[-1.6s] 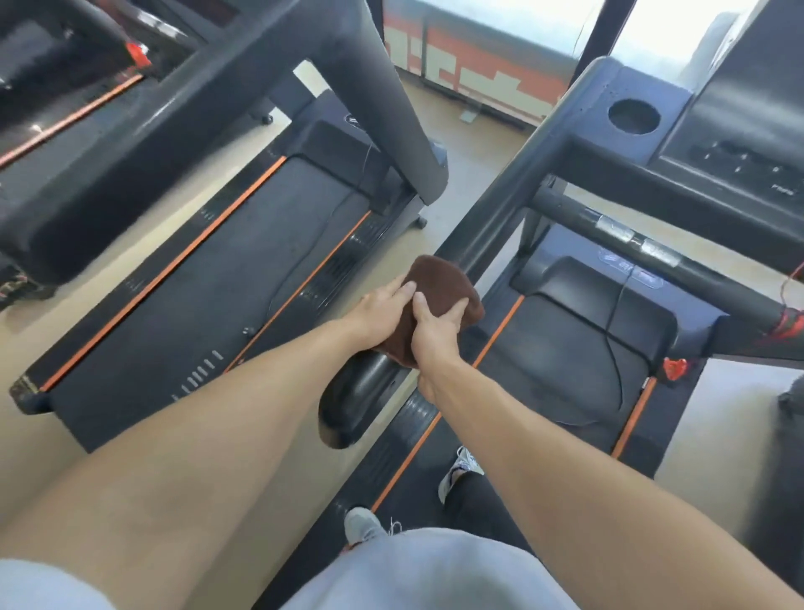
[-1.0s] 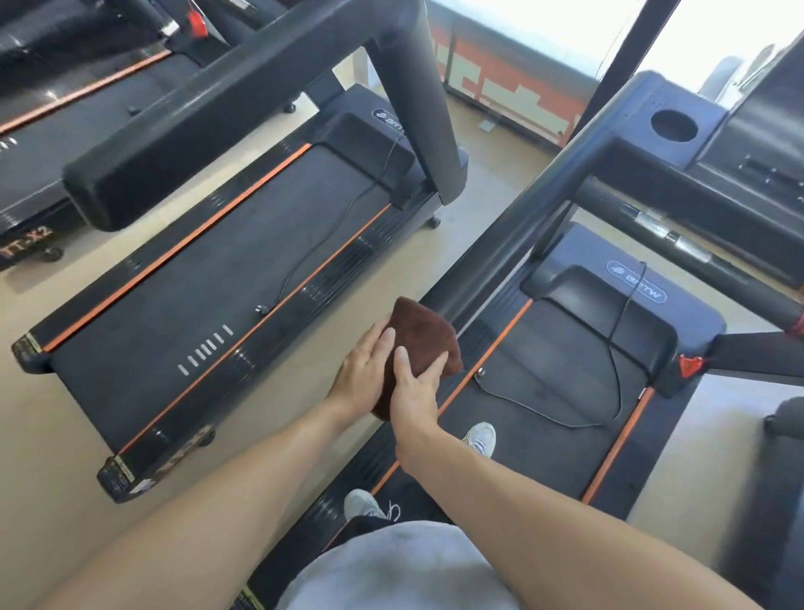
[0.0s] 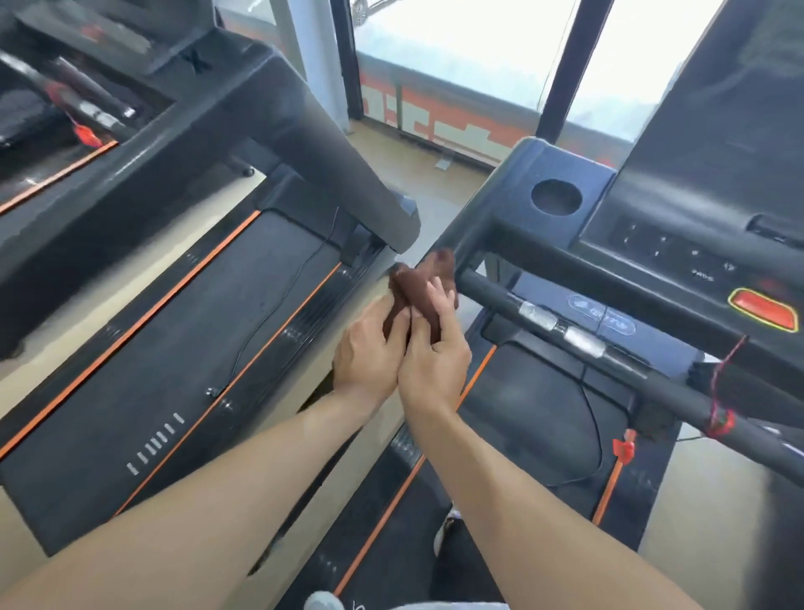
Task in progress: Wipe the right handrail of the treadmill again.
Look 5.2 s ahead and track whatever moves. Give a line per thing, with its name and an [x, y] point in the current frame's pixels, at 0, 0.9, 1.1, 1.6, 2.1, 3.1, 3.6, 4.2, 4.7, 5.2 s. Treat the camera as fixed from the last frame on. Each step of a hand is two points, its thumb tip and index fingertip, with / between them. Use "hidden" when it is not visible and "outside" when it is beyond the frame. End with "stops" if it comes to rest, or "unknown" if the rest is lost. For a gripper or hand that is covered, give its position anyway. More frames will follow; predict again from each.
brown cleaning cloth: [421, 289] [518, 193] [511, 180] [467, 225] [473, 237] [471, 229] [551, 183] [553, 185] [553, 192] [561, 188]
left hand: [405, 307]/[410, 296] [426, 218]/[408, 217] [414, 208]/[399, 206] [402, 205]/[377, 207] [419, 202]/[422, 209] [424, 209]/[409, 215] [490, 204]/[455, 187] [490, 202]/[462, 212] [491, 201]/[462, 216] [490, 202]/[459, 210]
right hand: [419, 316]/[420, 280] [483, 182]/[506, 162] [474, 171]/[489, 161] [419, 231]/[424, 236] [441, 259]/[457, 237] [442, 205]/[451, 199] [564, 150]/[573, 143] [530, 191]/[534, 205] [529, 208]/[543, 208] [532, 211]/[541, 212]

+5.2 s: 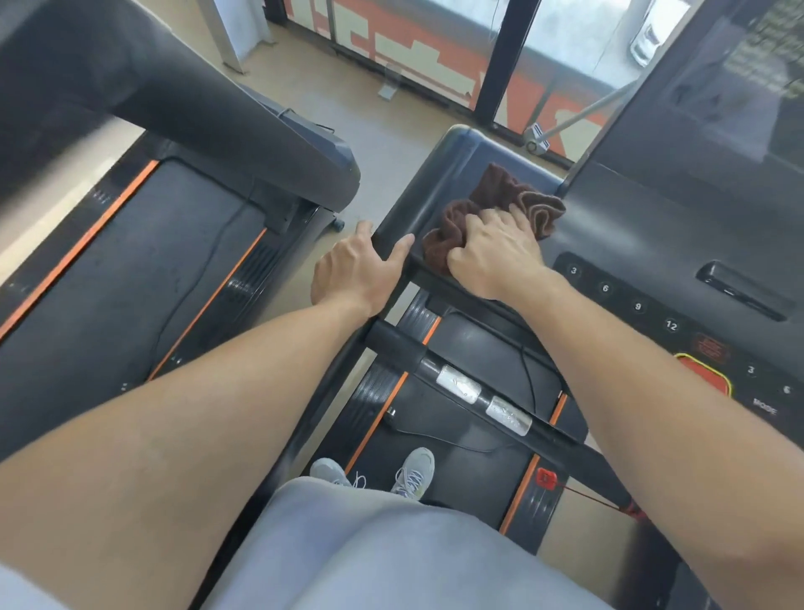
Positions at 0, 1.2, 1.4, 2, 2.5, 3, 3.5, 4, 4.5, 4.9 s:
brown cleaning cloth: [495, 214] [484, 199] [491, 185] [466, 228] [422, 348] [401, 404] [418, 397] [423, 369] [400, 387] [423, 392]
left hand: [406, 233]/[371, 231] [375, 230]/[377, 237] [373, 231]/[376, 240] [350, 223]/[360, 221] [337, 264]/[339, 255] [374, 271]/[357, 260] [422, 332]/[400, 323] [408, 303]/[395, 288] [405, 298]/[389, 249] [402, 295]/[388, 246]
right hand: [458, 246]/[472, 237] [442, 197]/[439, 165] [443, 158]/[449, 146] [411, 239]/[402, 225] [369, 413]/[388, 330] [375, 372]/[419, 319] [425, 340]/[444, 360] [460, 334]/[459, 307] [389, 372]/[418, 340] [395, 381]/[397, 367]

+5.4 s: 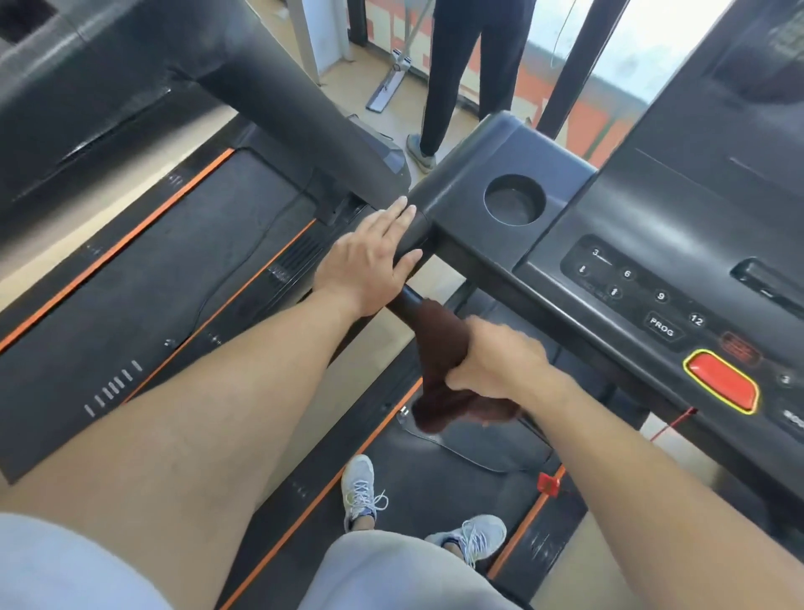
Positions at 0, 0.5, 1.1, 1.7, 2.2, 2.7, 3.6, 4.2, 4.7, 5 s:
brown cleaning cloth: [450, 371] [428, 332] [421, 346] [498, 399] [424, 345] [519, 422] [503, 411] outside outside [722, 554]
left hand: [413, 249]/[406, 207] [406, 236]/[410, 203] [409, 242]/[408, 206] [408, 246]/[406, 208] [406, 242]/[408, 207] [404, 244]/[406, 208] [426, 289]/[409, 279] [624, 539]/[621, 591] outside [704, 504]/[708, 454]
right hand: [453, 381]/[466, 349] [424, 338]/[444, 321] [402, 333]/[421, 312] [491, 405]/[519, 382] [402, 325]/[429, 308] [503, 427]/[516, 396] [533, 450]/[529, 381] outside/[626, 590] outside [659, 590]/[705, 520]

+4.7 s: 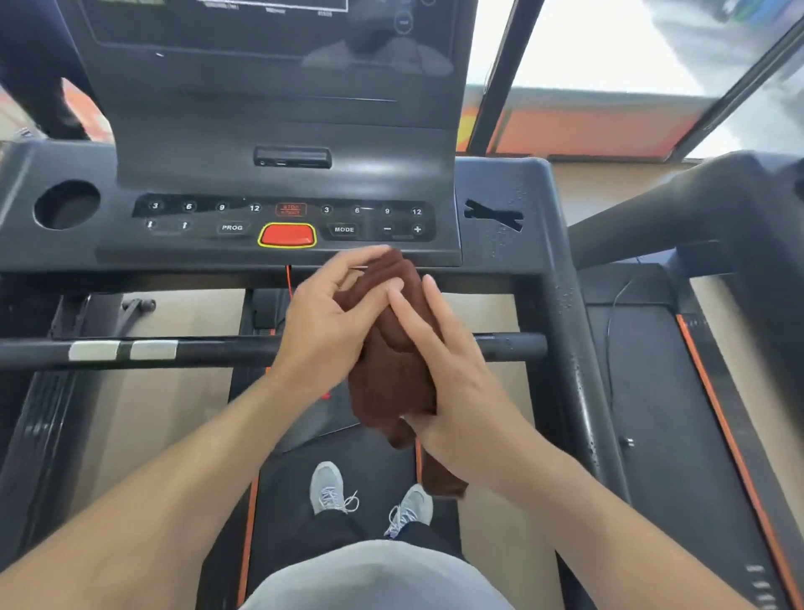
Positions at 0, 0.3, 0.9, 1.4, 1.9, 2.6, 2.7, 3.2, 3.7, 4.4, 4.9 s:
brown cleaning cloth: [392, 358] [386, 340] [356, 349] [442, 362] [355, 348] [469, 358] [433, 350] [387, 363] [391, 215] [360, 350] [447, 348]
left hand: [390, 284]/[387, 249] [324, 319]/[328, 286] [275, 316]/[295, 268] [273, 315]/[292, 286] [280, 313]/[296, 291] [287, 308]/[296, 299] [287, 307]/[297, 299] [283, 309]/[294, 297] [286, 307]/[294, 303] [289, 310]/[295, 306] [287, 308]/[295, 312]
right hand: [408, 409]/[385, 295] [369, 393]/[366, 328] [308, 367]/[319, 340] [423, 372]/[425, 349] [313, 370]/[328, 336] [452, 362]/[458, 341] [403, 358]/[413, 338] [371, 339]/[364, 322] [380, 236]/[391, 224] [324, 376]/[335, 333] [437, 374]/[432, 337]

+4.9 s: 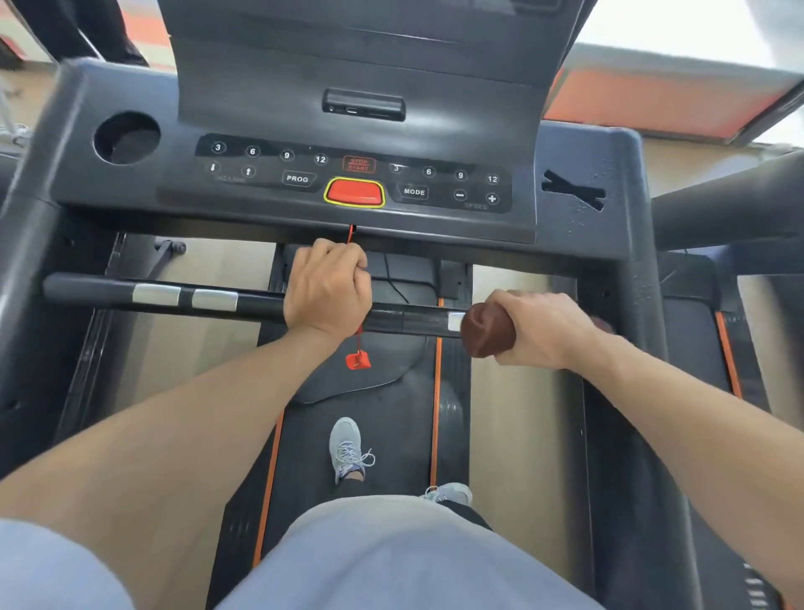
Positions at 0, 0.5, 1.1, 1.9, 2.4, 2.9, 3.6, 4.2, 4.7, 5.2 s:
brown cleaning cloth: [509, 330] [461, 329] [632, 364] [641, 236] [604, 188] [584, 167] [588, 197] [578, 182] [624, 240] [655, 415]
left hand: [349, 271]/[356, 275] [346, 271]/[354, 267] [586, 424]/[570, 293] [609, 272]/[550, 321] [590, 128]/[590, 133] [547, 146]/[581, 97] [656, 69]/[625, 76] [635, 71]/[590, 99] [676, 189]/[665, 139] [716, 384]/[701, 308]
right hand: [495, 355]/[493, 316] [458, 350]/[441, 306] [614, 378]/[645, 347] [695, 166]/[795, 105] [570, 154]/[588, 128] [584, 103]/[579, 125] [551, 188]/[556, 157] [599, 114]/[597, 129] [644, 156]/[616, 181] [680, 328]/[632, 339]

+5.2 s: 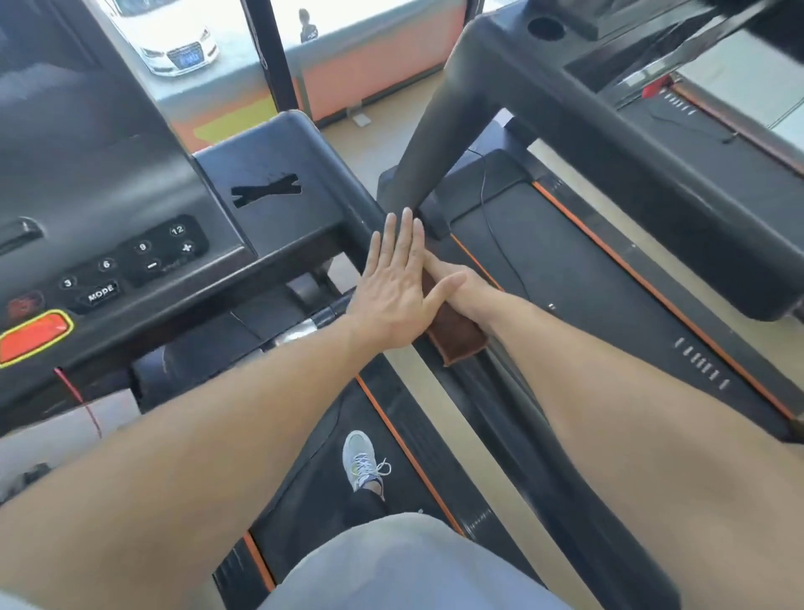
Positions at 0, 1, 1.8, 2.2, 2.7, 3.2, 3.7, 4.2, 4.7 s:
brown cleaning cloth: [450, 325] [502, 419] [355, 239] [316, 184] [359, 224] [455, 371] [534, 463] [519, 467] [500, 348]
left hand: [456, 273]/[416, 220] [459, 391]/[439, 363] [313, 246]/[287, 213] [328, 245]/[287, 210] [335, 234]/[300, 212] [383, 325]/[371, 294] [507, 472]/[500, 457] [493, 474]/[477, 455] [460, 437]/[437, 440]
right hand: [407, 248]/[399, 276] [459, 410]/[505, 354] [332, 191]/[360, 168] [313, 126]/[339, 144] [351, 177]/[373, 188] [432, 372]/[467, 307] [564, 399]/[558, 403] [542, 412]/[541, 423] [618, 331]/[615, 303]

